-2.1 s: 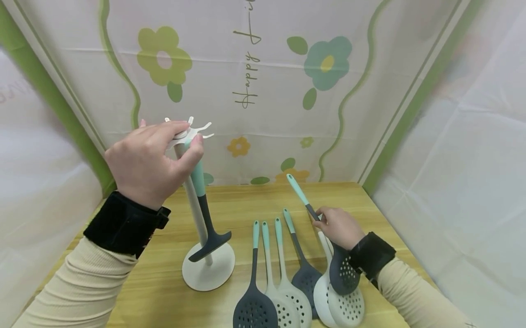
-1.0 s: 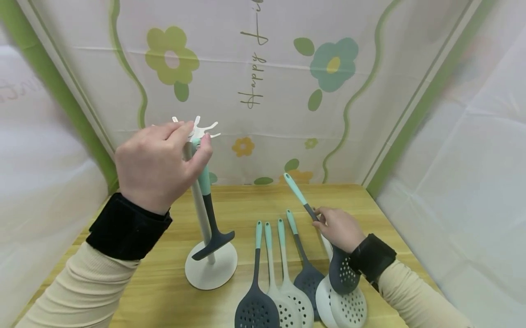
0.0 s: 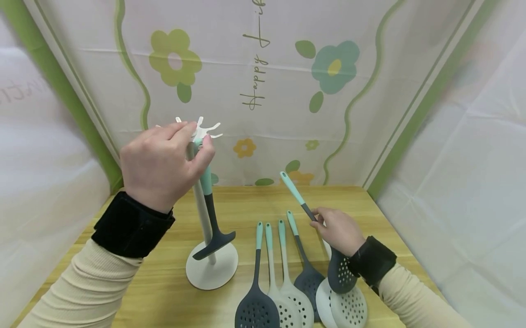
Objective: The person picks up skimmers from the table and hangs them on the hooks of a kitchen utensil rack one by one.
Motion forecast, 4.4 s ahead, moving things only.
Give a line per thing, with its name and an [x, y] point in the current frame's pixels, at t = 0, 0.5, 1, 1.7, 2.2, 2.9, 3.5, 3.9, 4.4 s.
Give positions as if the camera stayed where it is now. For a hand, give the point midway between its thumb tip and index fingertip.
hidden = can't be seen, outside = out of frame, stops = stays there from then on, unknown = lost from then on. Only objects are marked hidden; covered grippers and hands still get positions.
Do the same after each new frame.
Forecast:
dark gray skimmer with mint handle: [316, 221] [314, 221] [311, 219] [306, 216] [302, 215] [301, 214] [297, 214] [294, 216] [289, 216]
right hand: [312, 222] [310, 222] [307, 220] [301, 217] [299, 216] [299, 216] [293, 216] [290, 218] [285, 219]

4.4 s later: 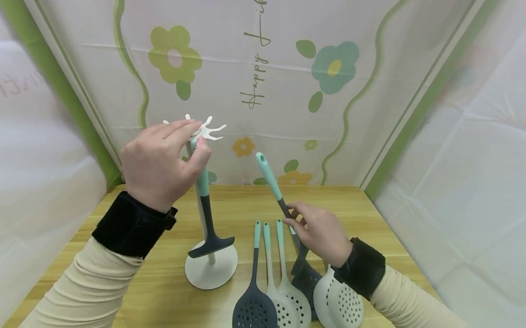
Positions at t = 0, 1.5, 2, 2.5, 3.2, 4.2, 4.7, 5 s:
dark gray skimmer with mint handle: [288, 215] [277, 208] [274, 206] [271, 204] [267, 203] [257, 203] [249, 204] [238, 203]
right hand: [285, 218] [274, 211] [270, 210] [268, 209] [264, 208] [253, 209] [244, 209] [235, 211]

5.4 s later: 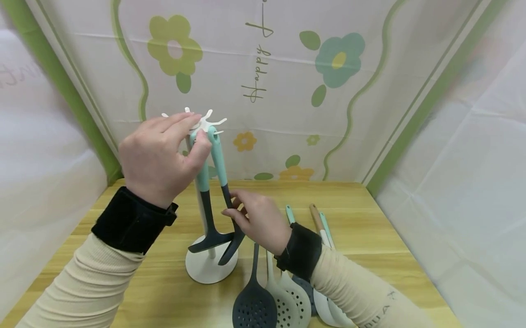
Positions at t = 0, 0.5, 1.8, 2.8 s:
left hand: [197, 122] [201, 121] [202, 135] [204, 132]
right hand: [224, 207] [221, 208] [236, 210] [260, 209]

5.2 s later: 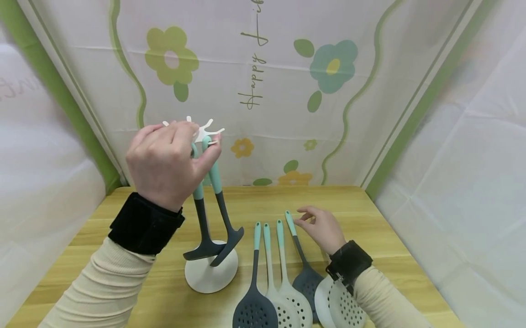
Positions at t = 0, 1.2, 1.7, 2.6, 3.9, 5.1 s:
white skimmer with mint handle: [347, 303] [347, 303] [347, 303] [347, 303] [347, 303] [343, 275]
right hand: [297, 218] [313, 225] [317, 228] [325, 236] [337, 248] [336, 260]

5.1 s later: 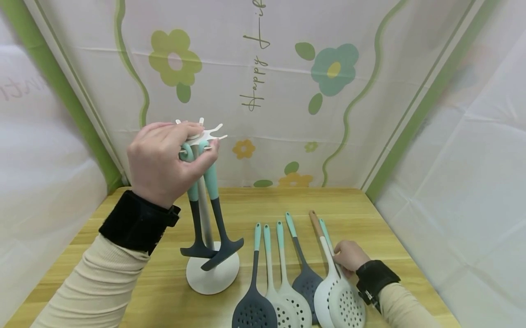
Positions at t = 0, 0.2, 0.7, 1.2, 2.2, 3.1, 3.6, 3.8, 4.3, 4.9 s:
white skimmer with mint handle: [340, 272] [340, 272] [338, 272] [335, 268] [336, 255] [333, 250] [327, 250] [328, 249] [330, 250] [327, 244]
right hand: [336, 262] [337, 265] [337, 265] [339, 263] [335, 245] [329, 240] [325, 239] [324, 238] [324, 237] [321, 234]

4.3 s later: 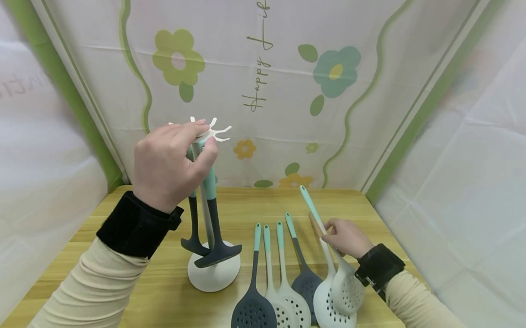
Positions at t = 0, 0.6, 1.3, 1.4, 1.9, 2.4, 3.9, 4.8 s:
white skimmer with mint handle: [335, 251] [332, 246] [327, 242] [326, 241] [323, 238] [322, 235] [319, 231] [316, 227]
right hand: [324, 238] [322, 234] [319, 232] [319, 231] [317, 229] [316, 227] [313, 224] [312, 222]

